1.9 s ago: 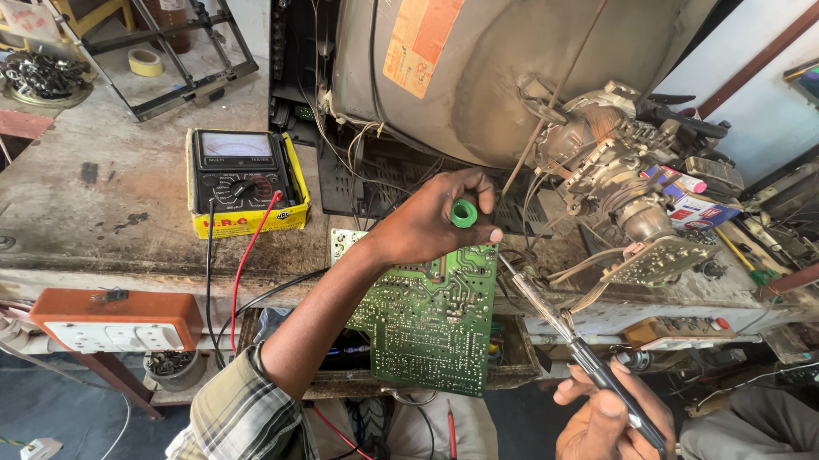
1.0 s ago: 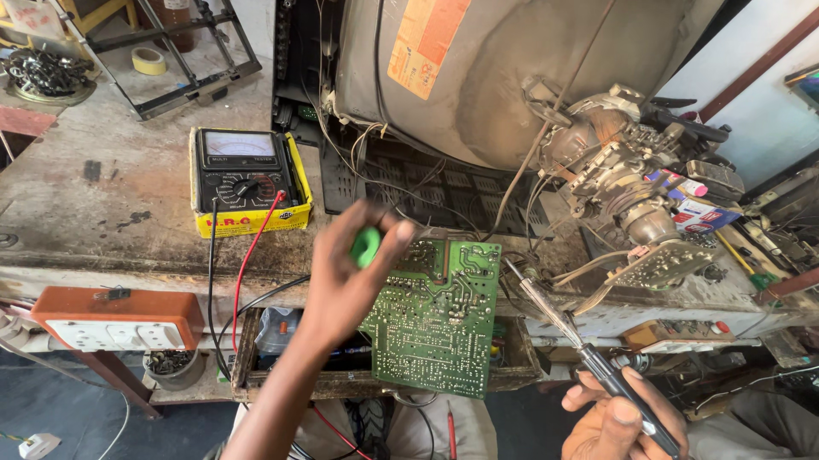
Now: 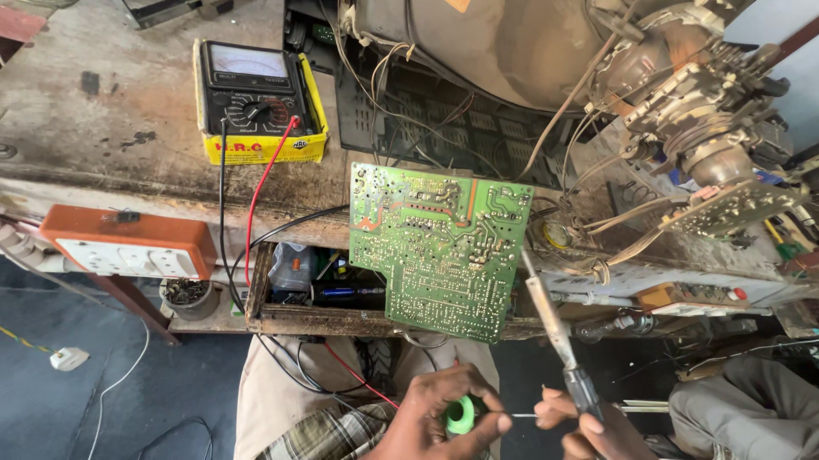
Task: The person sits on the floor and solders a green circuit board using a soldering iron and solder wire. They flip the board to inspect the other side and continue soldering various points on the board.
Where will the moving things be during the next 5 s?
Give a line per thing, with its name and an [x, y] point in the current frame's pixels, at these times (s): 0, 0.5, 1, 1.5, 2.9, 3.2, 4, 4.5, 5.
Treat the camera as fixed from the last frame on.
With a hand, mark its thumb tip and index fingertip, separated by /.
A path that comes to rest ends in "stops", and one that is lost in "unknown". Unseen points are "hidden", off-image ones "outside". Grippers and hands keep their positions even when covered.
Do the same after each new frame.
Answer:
soldering iron with black handle: [572, 371] [551, 365] [565, 363] [559, 363] [550, 357] [547, 353] [544, 333] [563, 329] [545, 328]
green solder wire spool: [459, 413] [459, 409] [434, 383] [388, 323] [387, 313] [386, 312] [379, 308] stops
left hand: [503, 424]/[488, 408] [507, 420]/[493, 411] [480, 379]/[464, 382] [427, 303]/[414, 309] [423, 289]/[414, 295] [423, 289]/[414, 294] [410, 281]/[400, 292] stops
right hand: [593, 412]/[554, 400] [553, 409]/[549, 386] [569, 418]/[577, 386] [587, 408]/[601, 383] [580, 391]/[585, 368] [573, 394]/[585, 363] [569, 366]/[586, 345] [596, 367]/[604, 343] [571, 361]/[585, 336]

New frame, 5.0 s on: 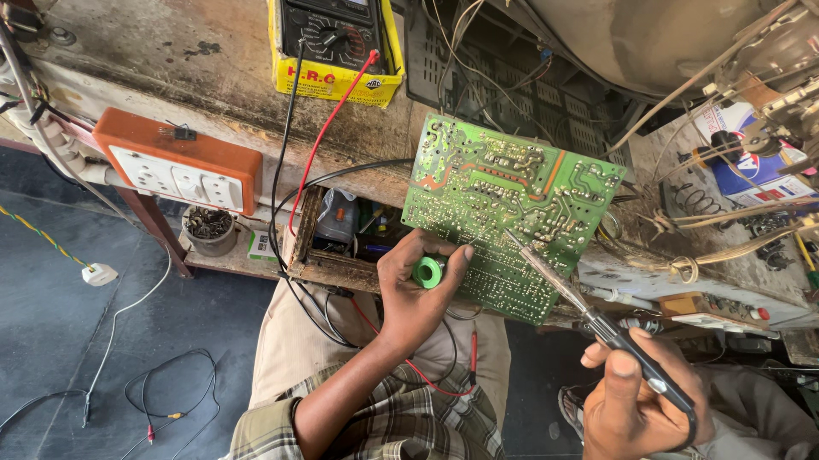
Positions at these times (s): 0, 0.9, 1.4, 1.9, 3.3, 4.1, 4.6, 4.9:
soldering iron with black handle: [598, 321] [601, 317] [598, 317] [599, 300] [604, 252] [599, 241] [602, 229] [601, 228]
right hand: [624, 358]/[640, 335] [629, 354]/[645, 334] [622, 347]/[632, 330] [642, 342]/[642, 317] [649, 257]/[645, 256] [635, 240]/[640, 241] [630, 218]/[642, 228] [631, 216]/[645, 226]

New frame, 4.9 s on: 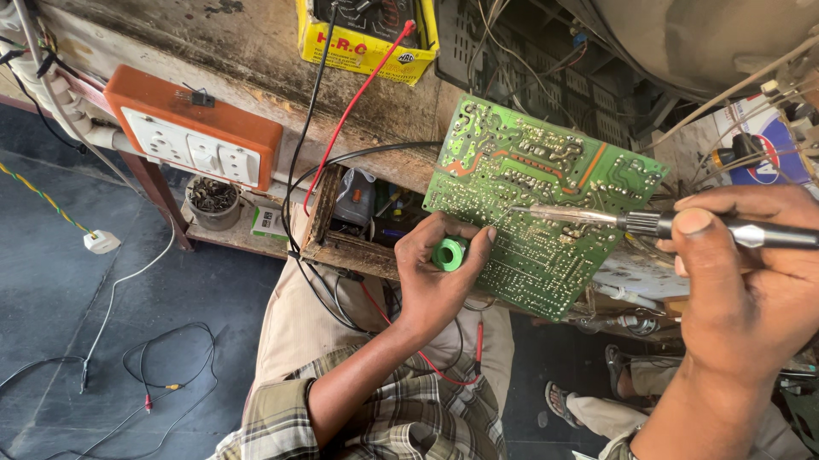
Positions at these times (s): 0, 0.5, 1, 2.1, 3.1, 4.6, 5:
soldering iron with black handle: [648, 224] [652, 224] [647, 226] [666, 237] [630, 304] [616, 342] [637, 369]
green solder wire spool: [448, 254] [447, 256] [447, 256] [447, 258] [500, 352] [491, 358] [470, 328]
left hand: [490, 233]/[480, 239] [490, 233]/[480, 241] [489, 233]/[476, 243] [489, 234]/[477, 244] [550, 358]/[540, 348] [539, 367]/[524, 363] [512, 321]/[497, 330]
right hand: [685, 213]/[697, 224] [697, 217]/[707, 219] [690, 216]/[698, 227] [720, 237]/[724, 245] [602, 361]/[631, 339] [595, 379]/[622, 370] [626, 425]/[658, 401]

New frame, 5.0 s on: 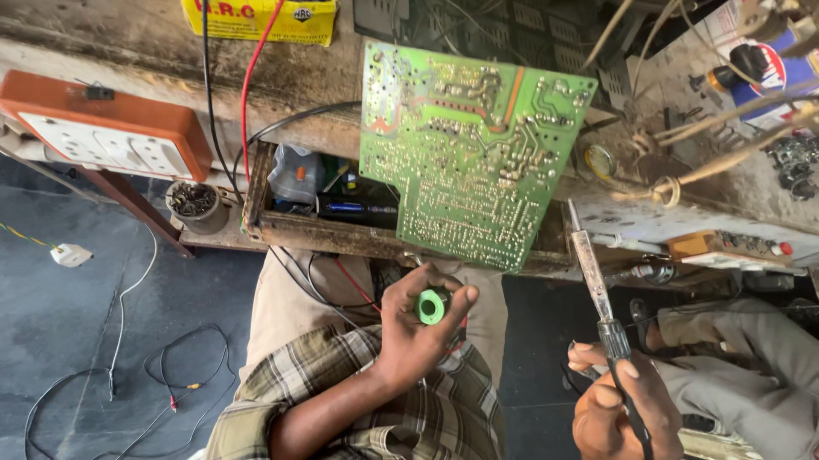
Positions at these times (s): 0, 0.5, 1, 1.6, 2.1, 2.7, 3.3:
soldering iron with black handle: [612, 330] [613, 347] [583, 346] [577, 341] [580, 342] [575, 341] [568, 344]
green solder wire spool: [430, 307] [428, 304] [418, 304] stops
left hand: [472, 295]/[459, 305] [466, 286]/[453, 298] [452, 285]/[443, 299] stops
right hand: [603, 389]/[633, 362] [633, 405]/[651, 364] [617, 397]/[620, 361] [612, 381]/[617, 350] [613, 383]/[619, 347] [609, 381]/[611, 351] [592, 377]/[602, 354]

